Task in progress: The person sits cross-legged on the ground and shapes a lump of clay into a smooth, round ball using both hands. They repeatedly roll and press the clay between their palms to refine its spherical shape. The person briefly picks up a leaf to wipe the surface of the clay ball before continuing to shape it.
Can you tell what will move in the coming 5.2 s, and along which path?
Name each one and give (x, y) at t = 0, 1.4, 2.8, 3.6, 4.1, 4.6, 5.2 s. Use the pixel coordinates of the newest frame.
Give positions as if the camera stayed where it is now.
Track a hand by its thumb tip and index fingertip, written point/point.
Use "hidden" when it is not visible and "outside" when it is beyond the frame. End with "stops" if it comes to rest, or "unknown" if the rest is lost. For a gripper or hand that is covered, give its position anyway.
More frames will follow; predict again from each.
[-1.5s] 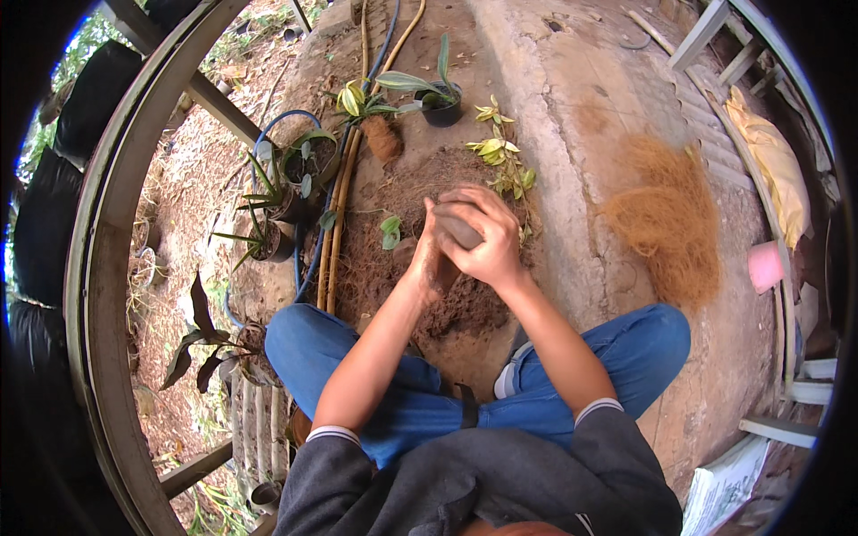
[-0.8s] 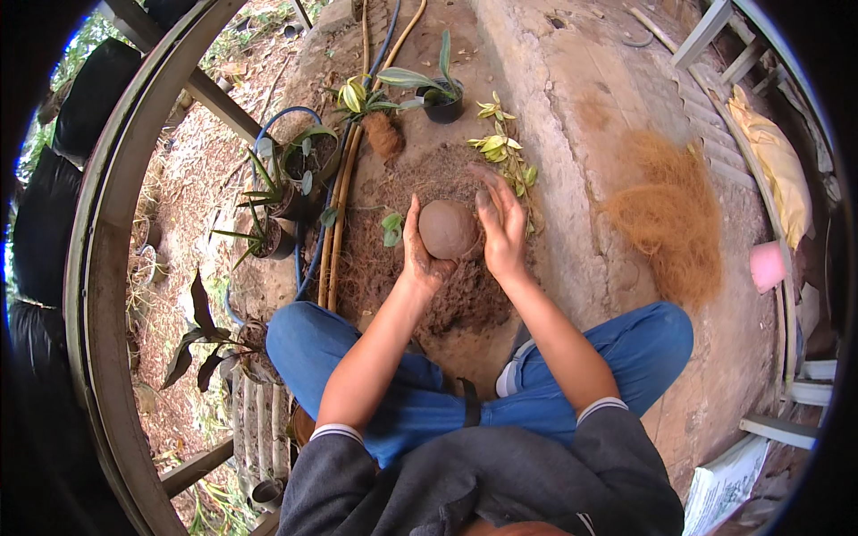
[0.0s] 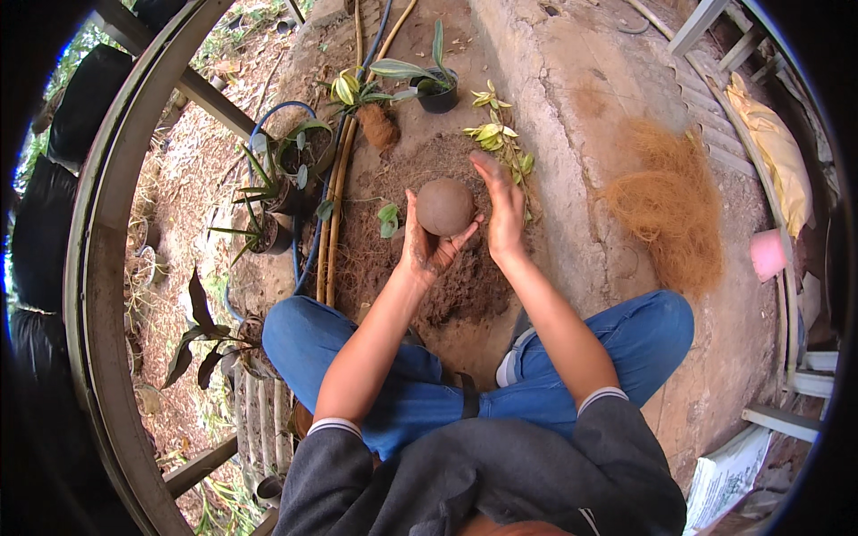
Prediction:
brown clay ball: (445, 208) (432, 216) (380, 208) (377, 211) (378, 208) (396, 221) (411, 263)
left hand: (406, 190)/(451, 188) (412, 184)/(446, 190) (383, 184)/(409, 188) (383, 184)/(409, 186) (383, 181)/(410, 185) (410, 189)/(427, 196) (458, 212)/(459, 185)
right hand: (498, 172)/(476, 157) (439, 209)/(436, 182) (470, 241)/(460, 222) (464, 268)/(456, 267) (479, 225)/(477, 221) (476, 220)/(475, 212) (474, 198)/(480, 185)

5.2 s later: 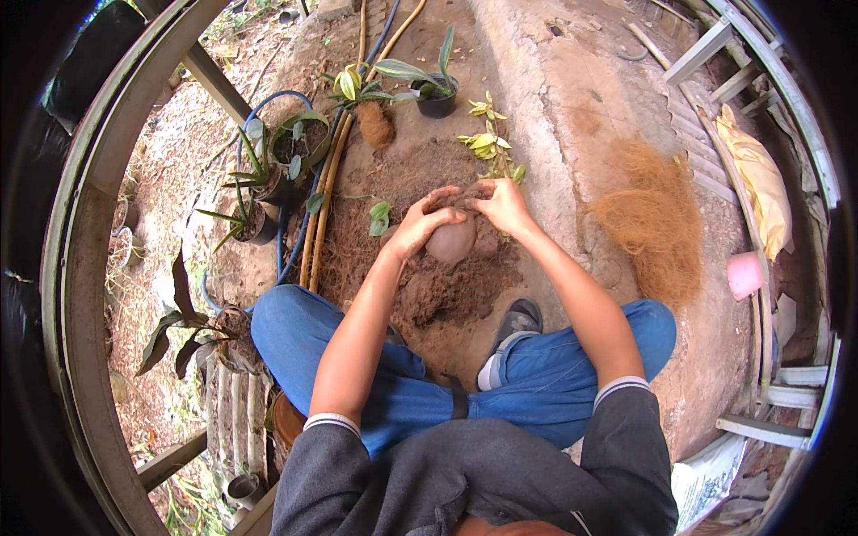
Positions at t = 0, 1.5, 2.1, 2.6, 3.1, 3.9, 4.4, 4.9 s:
left hand: (455, 214)/(456, 189) (459, 226)/(438, 182) (457, 235)/(433, 189) (459, 232)/(452, 210) (458, 247)/(444, 230) (467, 234)/(458, 234) (457, 219)/(452, 233) (458, 221)/(448, 236)
right hand: (467, 203)/(473, 191) (449, 200)/(457, 191) (449, 207)/(450, 191) (453, 204)/(453, 193) (448, 221)/(450, 203) (461, 217)/(455, 210) (464, 206)/(460, 202) (468, 203)/(470, 202)

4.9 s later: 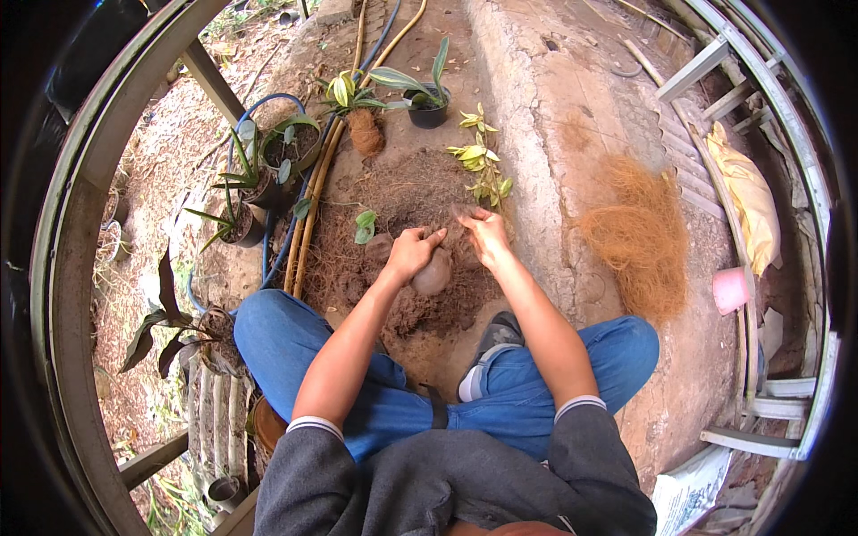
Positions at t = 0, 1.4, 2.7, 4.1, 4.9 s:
brown clay ball: (430, 272) (430, 272) (430, 272) (430, 272) (439, 296)
left hand: (445, 232)/(434, 246) (448, 246)/(437, 257) (430, 245)/(420, 248) (451, 262)/(441, 243) (442, 262)/(421, 264)
right hand: (455, 214)/(457, 212) (473, 242)/(468, 229) (481, 265)/(484, 251) (460, 248)/(461, 234) (498, 211)/(486, 216)

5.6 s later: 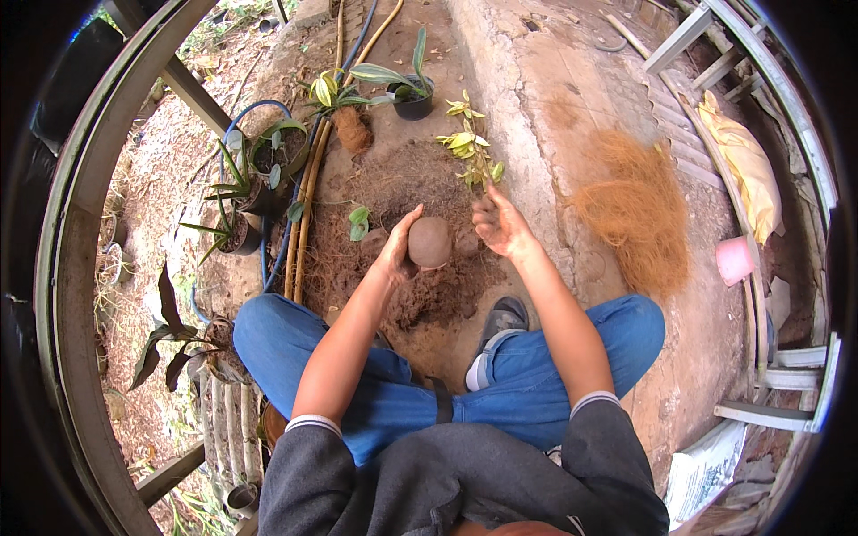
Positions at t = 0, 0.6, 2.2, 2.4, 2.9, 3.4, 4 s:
left hand: (418, 204)/(442, 221) (426, 206)/(429, 196) (391, 181)/(409, 183) (382, 178)/(396, 182) (385, 184)/(373, 172) (400, 187)/(387, 161) (405, 203)/(394, 165)
right hand: (490, 180)/(481, 192) (478, 178)/(448, 177) (460, 178)/(425, 194) (452, 190)/(431, 208) (448, 199)/(422, 206) (464, 193)/(427, 196) (450, 192)/(432, 209)

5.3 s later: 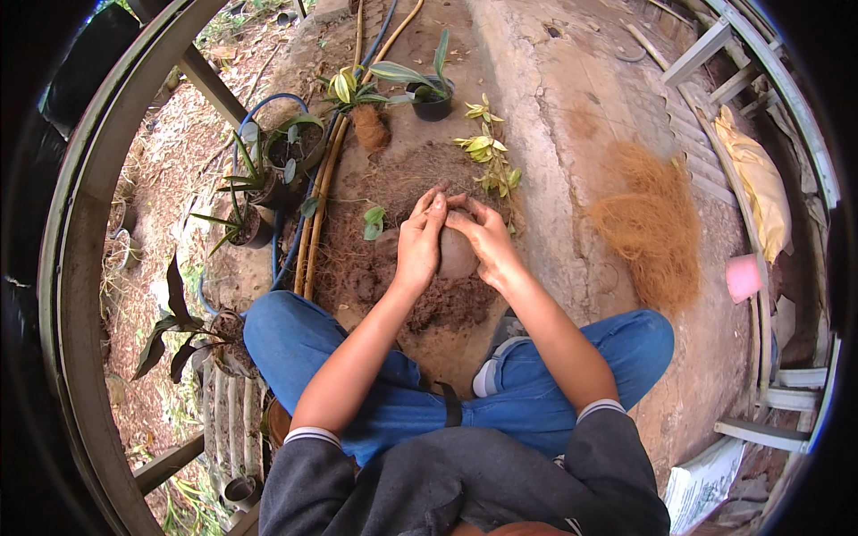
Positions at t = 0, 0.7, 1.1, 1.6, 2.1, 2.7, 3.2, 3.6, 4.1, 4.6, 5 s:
brown clay ball: (453, 249) (448, 247) (445, 239) (447, 225) (437, 224) (449, 227) (457, 227) (458, 228) (460, 229) (439, 236) (451, 231)
left hand: (445, 202)/(458, 200) (413, 191)/(426, 195) (392, 196)/(442, 203) (414, 206)/(409, 174) (382, 194)/(425, 176) (392, 187)/(433, 185) (412, 190)/(392, 174) (439, 199)/(391, 160) (389, 191)/(397, 162) (366, 184)/(385, 156) (381, 197)/(386, 162)
right hand: (446, 213)/(444, 206) (451, 209)/(446, 214) (459, 209)/(446, 206) (452, 212)/(460, 195) (461, 209)/(444, 171) (467, 194)/(450, 190) (487, 194)/(464, 185) (479, 196)/(463, 194) (466, 196)/(456, 186) (462, 199)/(441, 196) (465, 200)/(457, 190)

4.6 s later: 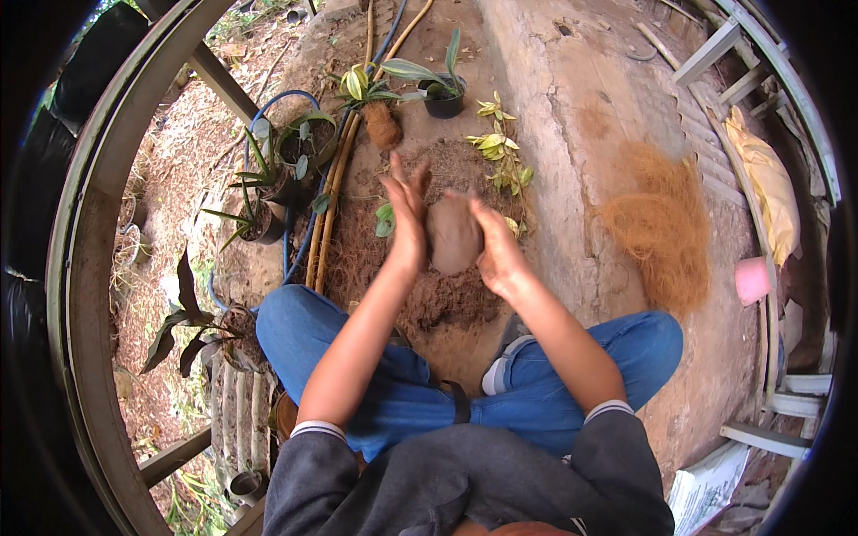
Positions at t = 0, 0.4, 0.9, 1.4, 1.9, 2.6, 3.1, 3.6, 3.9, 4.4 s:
brown clay ball: (452, 234) (463, 229) (450, 220) (450, 215) (436, 223) (448, 213) (457, 225) (459, 230) stops
left hand: (380, 181)/(398, 154) (394, 194)/(399, 160) (355, 183)/(385, 161) (393, 165)/(425, 158) (380, 188)/(450, 171) (381, 185)/(426, 175) (408, 176)/(427, 172) (429, 174)/(408, 165) (392, 167)/(406, 168) (403, 161)/(432, 172)
right hand: (475, 198)/(454, 194) (478, 198)/(469, 189) (496, 181)/(458, 177) (474, 193)/(463, 169) (423, 244)/(450, 169) (466, 190)/(463, 172) (477, 186)/(462, 187) (461, 197)/(455, 199) (468, 192)/(459, 192) (460, 202)/(455, 193)

